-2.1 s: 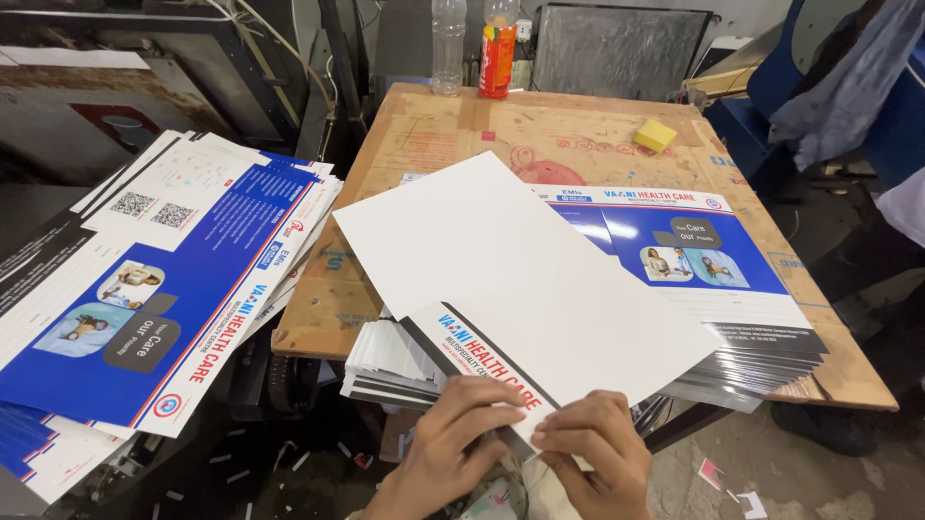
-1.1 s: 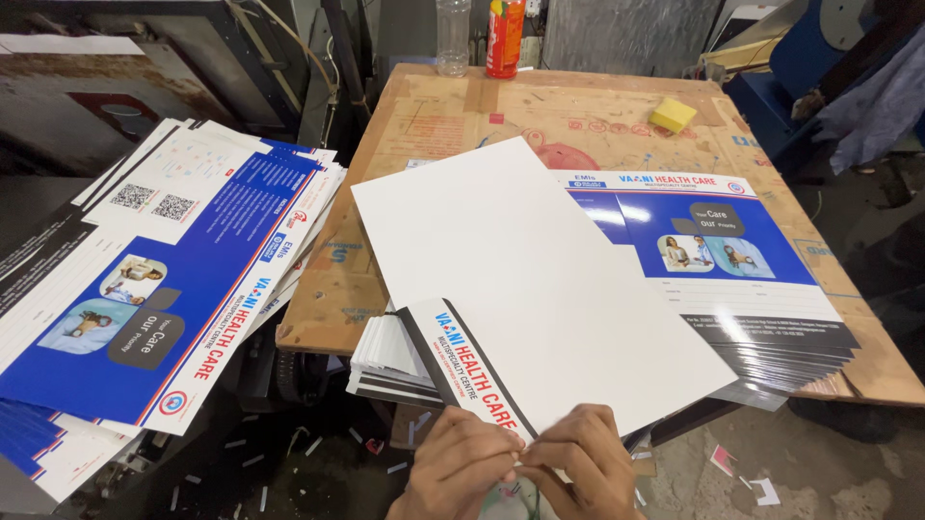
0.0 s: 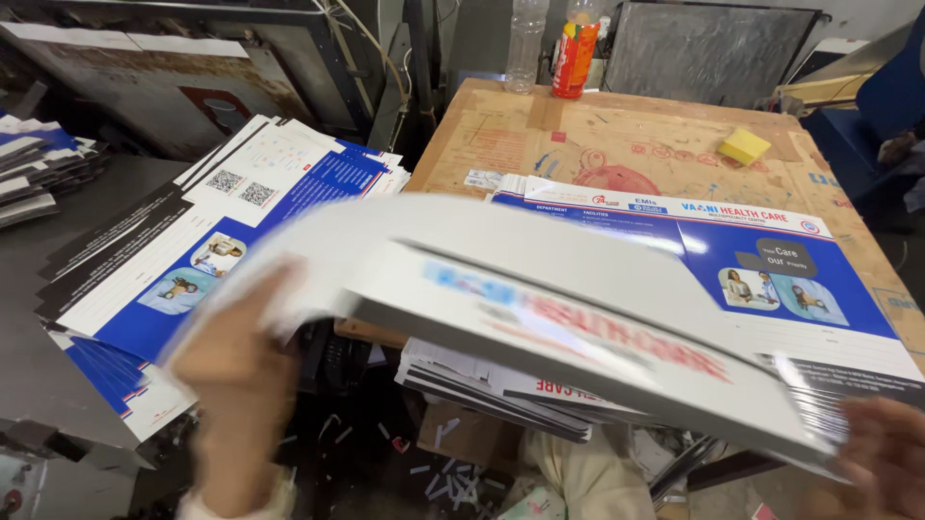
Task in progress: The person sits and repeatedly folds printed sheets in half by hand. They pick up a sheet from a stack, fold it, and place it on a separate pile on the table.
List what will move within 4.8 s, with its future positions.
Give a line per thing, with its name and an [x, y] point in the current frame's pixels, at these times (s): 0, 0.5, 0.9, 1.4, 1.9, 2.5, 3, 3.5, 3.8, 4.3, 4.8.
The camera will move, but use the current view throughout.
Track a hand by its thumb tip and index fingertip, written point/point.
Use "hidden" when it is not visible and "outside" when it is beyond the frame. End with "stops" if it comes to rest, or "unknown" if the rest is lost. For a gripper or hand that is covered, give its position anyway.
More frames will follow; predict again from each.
printed blue and white folder sheet: [484, 282] [181, 236] [243, 242] [254, 234] [229, 255] stops
printed blue and white folder sheet: [672, 260] [672, 260] [672, 260] [672, 260] [672, 260] [694, 297] [646, 277] [561, 188] [533, 279] [500, 265] [491, 261]
left hand: [250, 306]/[278, 273] [63, 202]/[34, 172] [162, 201]/[94, 149] [317, 358]/[340, 311] [200, 401]/[230, 364] [551, 495]/[536, 453] [652, 428]/[611, 325] [625, 346]/[673, 297] [552, 384]/[571, 361] [560, 317]/[558, 283] [551, 326]/[545, 287]
right hand: [814, 452]/[834, 441] [707, 397]/[715, 380] [694, 416]/[697, 401] [685, 415]/[688, 400] [644, 417]/[662, 386] [591, 436]/[594, 399] [705, 363]/[702, 351] [784, 393]/[799, 362] [656, 410]/[635, 382] [612, 302]/[626, 303] [649, 313]/[657, 277]

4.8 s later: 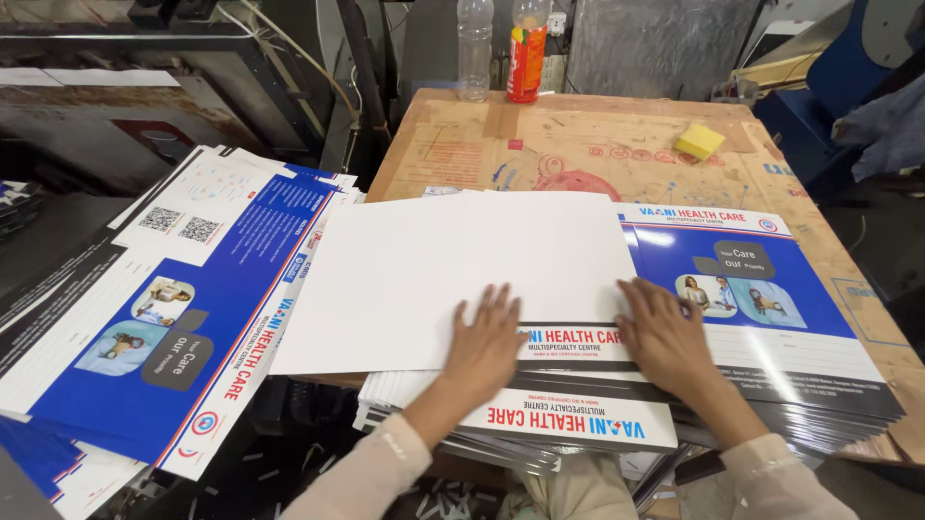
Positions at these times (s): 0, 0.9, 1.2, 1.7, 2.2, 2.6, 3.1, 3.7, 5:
printed blue and white folder sheet: [455, 282] [716, 263] [690, 279] [688, 283] [693, 286] [669, 276] [664, 273] [663, 277] [530, 279]
left hand: [524, 340]/[515, 301] [544, 382]/[555, 364] [537, 391]/[551, 376] [561, 383]/[553, 366] [537, 403]/[538, 338] [560, 382]/[567, 369] [563, 391]/[571, 381] [555, 386]/[566, 375] [627, 440]/[621, 439]
right hand: [621, 320]/[626, 281] [573, 400]/[556, 386] [575, 404]/[572, 387] [574, 390]/[579, 366] [578, 398]/[577, 374] [604, 386]/[608, 377] [582, 387]/[579, 378] [585, 389]/[574, 374] [659, 439]/[679, 427]

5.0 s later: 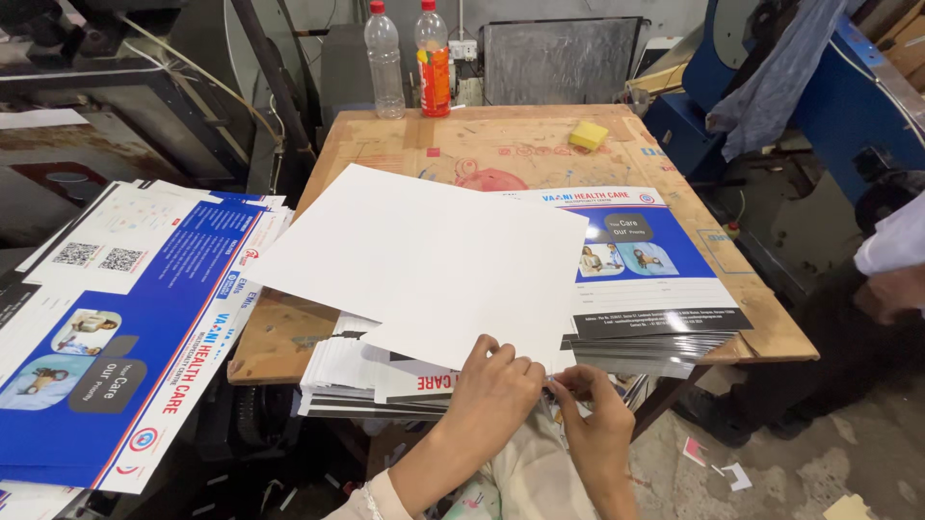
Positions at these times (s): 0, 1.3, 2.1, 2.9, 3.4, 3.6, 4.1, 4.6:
printed blue and white folder sheet: [441, 267] [388, 262] [381, 260] [387, 243] [389, 252] [389, 255] [383, 255] [382, 253]
left hand: [527, 385]/[523, 385] [436, 313]/[415, 298] [431, 316]/[421, 287] [460, 360]/[466, 329] [501, 362]/[507, 324] [516, 355]/[514, 316] [506, 348]/[511, 316] [508, 347]/[511, 315]
right hand: [556, 382]/[570, 369] [563, 329]/[570, 309] [537, 344]/[535, 307] [458, 399]/[498, 319] [489, 363]/[528, 294] [496, 370]/[540, 304] [506, 392]/[551, 320] [536, 386]/[564, 324]

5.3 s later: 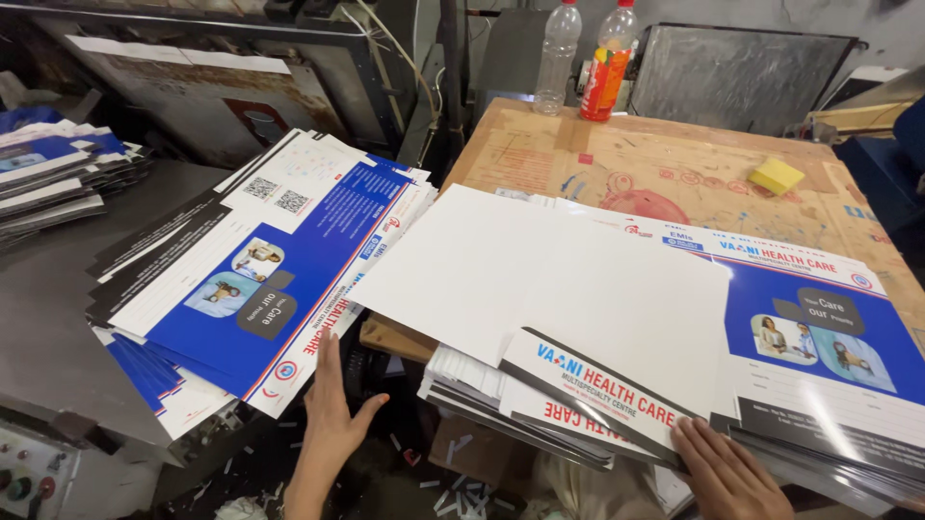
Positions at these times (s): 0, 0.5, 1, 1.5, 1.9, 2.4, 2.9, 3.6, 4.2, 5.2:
printed blue and white folder sheet: [542, 296] [497, 418] [303, 212] [251, 241] stops
printed blue and white folder sheet: [737, 329] [737, 329] [737, 329] [737, 329] [718, 322] [724, 330] [723, 338] [784, 249] [567, 223] [525, 286]
left hand: [384, 394]/[327, 335] [346, 342]/[303, 310] [157, 293]/[139, 301] [183, 300]/[155, 307] [383, 350]/[370, 320] [506, 423]/[503, 386] [524, 429]/[507, 399] [618, 494]/[591, 433] [617, 383]/[667, 349] [624, 358]/[633, 314]
right hand: [686, 471]/[686, 434] [728, 414]/[742, 364] [678, 371]/[693, 309] [610, 439]/[610, 391] [606, 446]/[615, 389] [620, 464]/[621, 411] [626, 466]/[620, 408] [851, 362]/[861, 357] [785, 426]/[761, 400] [643, 342]/[649, 299]

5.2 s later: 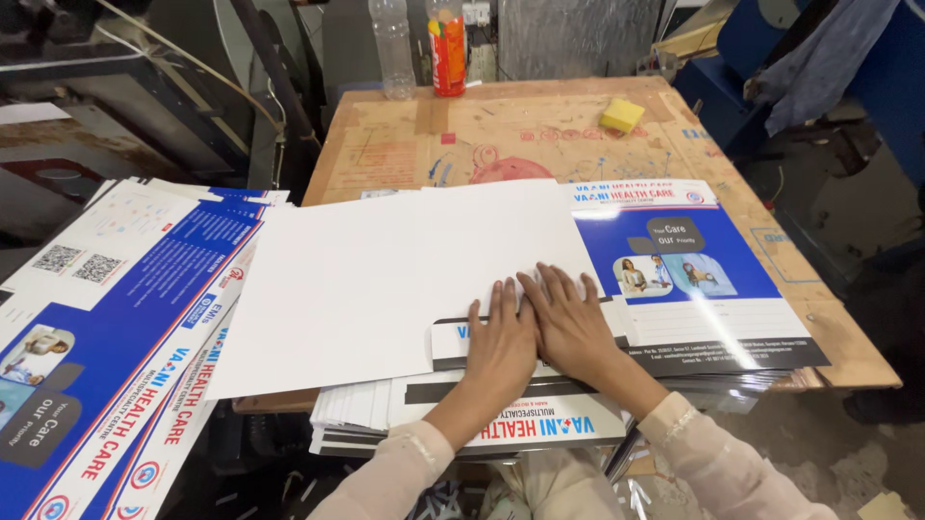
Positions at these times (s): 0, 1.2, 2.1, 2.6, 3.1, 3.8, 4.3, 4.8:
printed blue and white folder sheet: [412, 286] [593, 262] [569, 247] [569, 245] [541, 243] [532, 235] [540, 242] [536, 246]
left hand: [520, 335]/[518, 288] [475, 355]/[487, 312] [472, 376]/[462, 323] [472, 396]/[475, 336] [491, 364]/[497, 351] [484, 367]/[489, 359] [490, 367]/[495, 351] [492, 364]/[488, 354]
right hand: [532, 315]/[527, 270] [539, 398]/[519, 389] [490, 375]/[493, 341] [508, 363]/[511, 356] [508, 357]/[501, 345] [505, 354]/[493, 348] [501, 361]/[496, 351] [611, 362]/[615, 351]

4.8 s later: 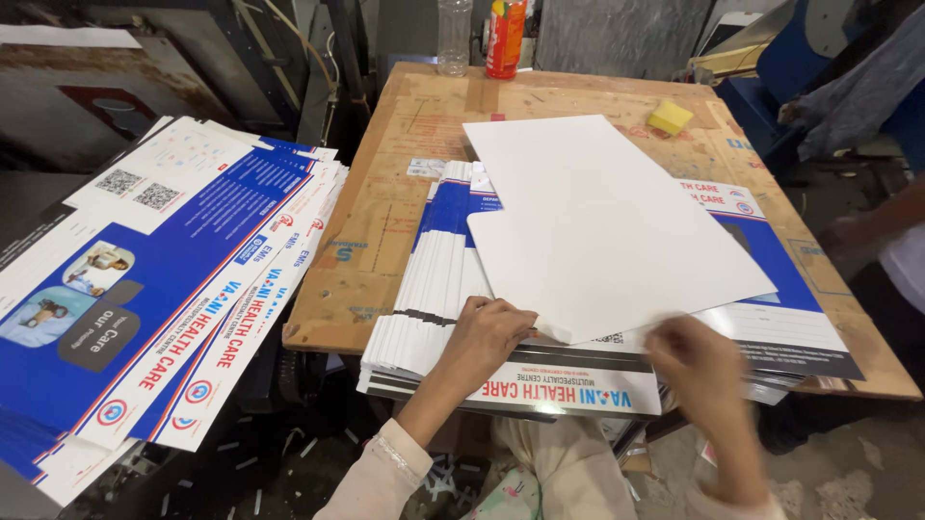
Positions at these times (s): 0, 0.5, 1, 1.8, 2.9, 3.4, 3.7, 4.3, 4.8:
printed blue and white folder sheet: [593, 228] [564, 224] [567, 224] [570, 219] [565, 231] [534, 234] [522, 230] [493, 223] [489, 220]
left hand: [536, 334]/[534, 325] [541, 343]/[536, 336] [550, 346]/[545, 336] [541, 350]/[554, 336] [566, 358]/[562, 352] [639, 368]/[624, 362] [634, 357]/[625, 353] [647, 317]/[648, 310] [498, 285]/[485, 269]
right hand: [649, 347]/[652, 338] [592, 373]/[602, 349] [700, 401]/[707, 390] [567, 350]/[568, 337] outside [638, 393]/[645, 386] [642, 378]/[647, 368] [661, 330]/[690, 317] [653, 323]/[659, 307]

